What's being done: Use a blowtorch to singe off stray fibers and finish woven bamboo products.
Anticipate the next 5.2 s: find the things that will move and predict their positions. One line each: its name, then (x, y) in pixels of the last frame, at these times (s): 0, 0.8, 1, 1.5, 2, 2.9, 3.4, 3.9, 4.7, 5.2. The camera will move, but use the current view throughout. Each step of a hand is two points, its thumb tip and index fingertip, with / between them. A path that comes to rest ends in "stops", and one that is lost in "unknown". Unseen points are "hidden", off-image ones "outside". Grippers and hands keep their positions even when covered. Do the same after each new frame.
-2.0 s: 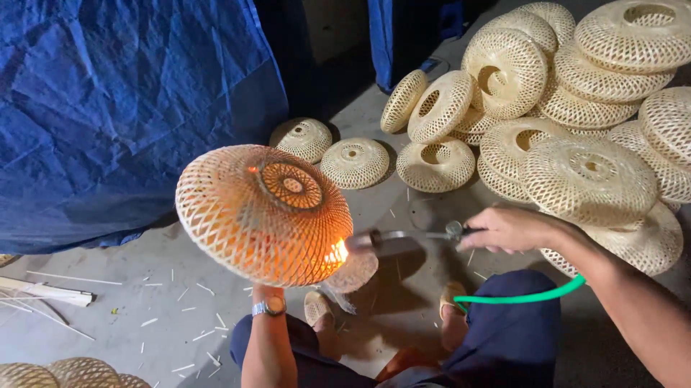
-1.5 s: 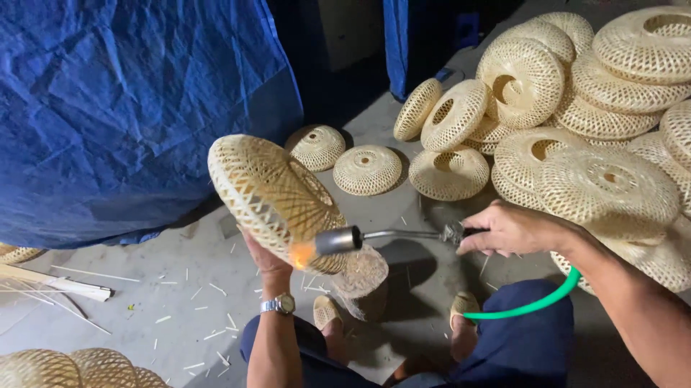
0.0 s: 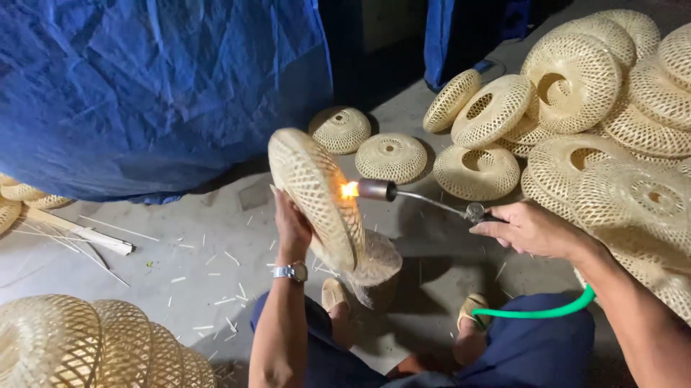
gas blowtorch with green hose: (434, 203) (429, 186) (432, 161) (421, 157) (414, 162) (389, 170) (438, 140) (459, 133) (466, 189) (421, 172)
round woven bamboo lampshade: (316, 200) (329, 203) (330, 211) (330, 217) (319, 212) (286, 205) (310, 214) (320, 234) (287, 199) (311, 213)
left hand: (275, 191)/(302, 189) (301, 204)/(311, 197) (291, 208)/(315, 206) (290, 215)/(312, 214) (282, 208)/(302, 208) (303, 213)/(306, 221) (294, 221)/(303, 224) (286, 235)/(300, 244) (289, 281)/(305, 278) (273, 290)/(292, 280)
right hand: (479, 231)/(474, 230) (480, 209)/(485, 215) (478, 189)/(493, 197) (477, 174)/(478, 167) (468, 189)/(472, 185) (437, 184)/(448, 170) (484, 161)/(513, 164) (504, 150)/(535, 160) (513, 208)/(525, 212) (462, 190)/(476, 192)

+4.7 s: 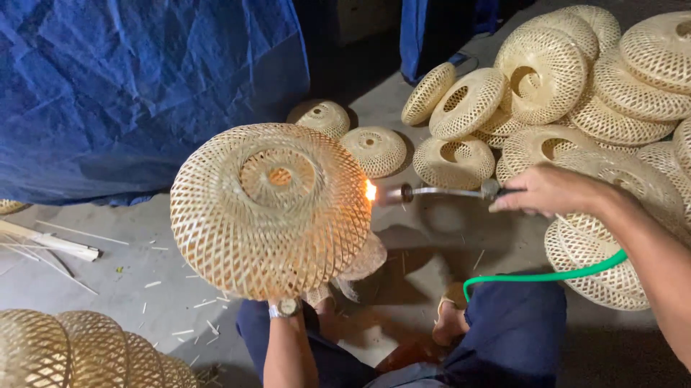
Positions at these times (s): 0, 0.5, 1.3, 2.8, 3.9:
gas blowtorch with green hose: (451, 192) (407, 177) (429, 218) (437, 202) (448, 177)
round woven bamboo lampshade: (271, 210) (297, 224) (270, 193) (314, 206) (306, 221)
left hand: (277, 295)/(294, 291) (261, 306)/(280, 294) (238, 214)/(261, 195) (261, 208)/(293, 205) (314, 214)/(311, 206)
right hand: (497, 209)/(509, 212) (448, 194)/(461, 194) (485, 239)/(482, 239) (483, 223)/(496, 236) (492, 198)/(522, 214)

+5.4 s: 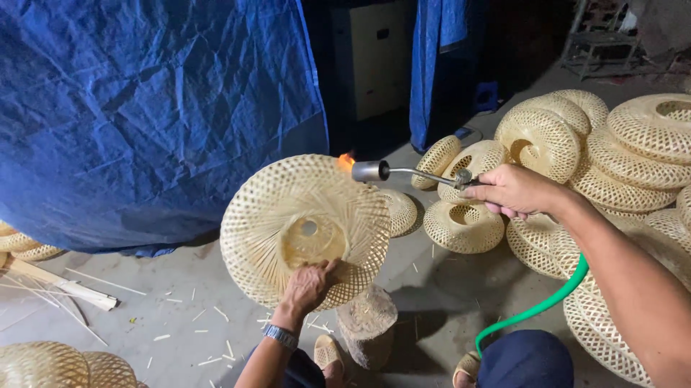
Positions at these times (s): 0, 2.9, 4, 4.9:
gas blowtorch with green hose: (425, 175) hidden (394, 215) hidden
round woven bamboo lampshade: (306, 232) outside hidden hidden
round woven bamboo lampshade: (626, 251) (626, 251) (626, 251) (609, 226)
left hand: (337, 277)/(339, 258) outside (404, 251)/(411, 252) unknown

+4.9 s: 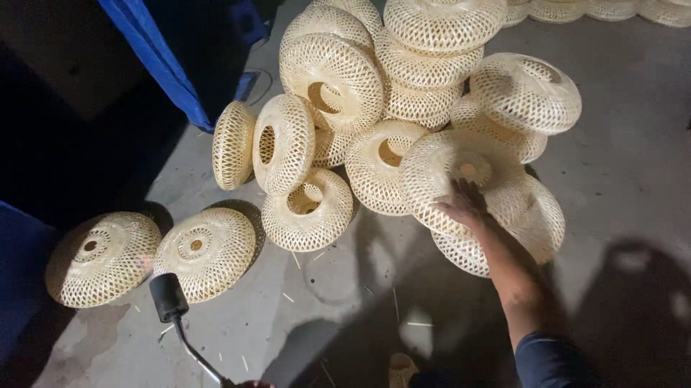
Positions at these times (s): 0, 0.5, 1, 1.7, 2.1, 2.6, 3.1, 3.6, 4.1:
gas blowtorch with green hose: hidden hidden outside outside outside outside outside (283, 383) (282, 365)
round woven bamboo lampshade: (464, 181) (459, 181) (402, 248) (297, 362) outside outside outside outside outside
right hand: (434, 204)/(453, 176) (438, 202)/(458, 169) (399, 245)/(405, 221) (333, 313)/(321, 303) (339, 358)/(327, 360) (350, 382)/(347, 366) outside (319, 384)/(325, 356) (314, 366)/(321, 341)

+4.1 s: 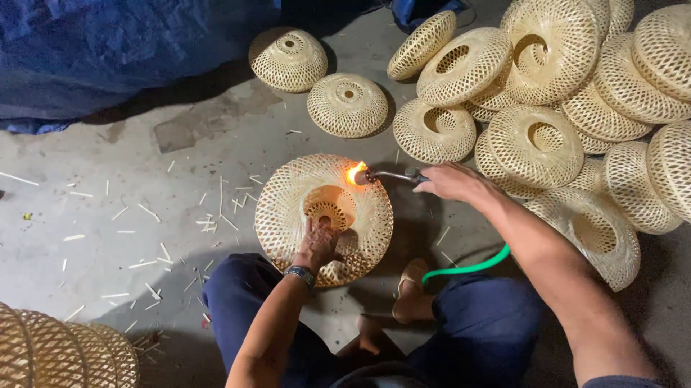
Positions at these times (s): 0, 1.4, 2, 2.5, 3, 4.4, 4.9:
gas blowtorch with green hose: (393, 176) (403, 178) (407, 183) (394, 187) (386, 188) (397, 183) (392, 183)
round woven bamboo lampshade: (324, 219) (316, 218) (313, 220) (308, 213) (299, 219) (254, 170) (207, 152)
left hand: (344, 261)/(335, 229) (334, 258)/(333, 223) (355, 261)/(340, 217) (324, 256)/(314, 215) (318, 242)/(314, 219) (308, 215)/(298, 196) (267, 210)/(265, 199)
right hand: (417, 188)/(427, 181) (422, 195)/(432, 189) (429, 205)/(439, 202) (421, 209)/(429, 204) (412, 206)/(423, 202) (434, 220)/(434, 210) (421, 230)/(420, 217)

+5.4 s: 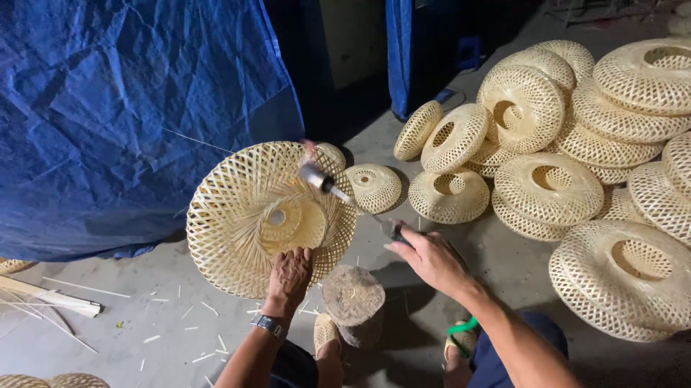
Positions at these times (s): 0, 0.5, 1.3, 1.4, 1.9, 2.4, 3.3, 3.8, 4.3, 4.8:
gas blowtorch with green hose: (362, 210) (387, 195) (366, 187) (363, 195) (356, 229) (358, 237) (349, 196) (398, 240) (367, 254) (359, 259)
round woven bamboo lampshade: (272, 219) (274, 219) (290, 227) (292, 228) (285, 223) (285, 221) (300, 232) (295, 224) (297, 229) (336, 267)
left hand: (306, 264)/(306, 257) (304, 267)/(305, 260) (312, 271)/(312, 265) (312, 272)/(311, 266) (309, 267)/(308, 264) (309, 267)/(310, 263) (316, 275)/(315, 273) (320, 271)/(321, 257) (324, 270)/(326, 257) (368, 297)/(356, 274)
right hand: (394, 244)/(396, 228) (409, 236)/(415, 233) (391, 221)/(395, 204) (391, 227)/(393, 217) (391, 269)/(388, 237) (389, 277)/(388, 246) (379, 227)/(380, 218) (432, 278)/(431, 267) (399, 288)/(398, 279) (376, 279)/(381, 288)

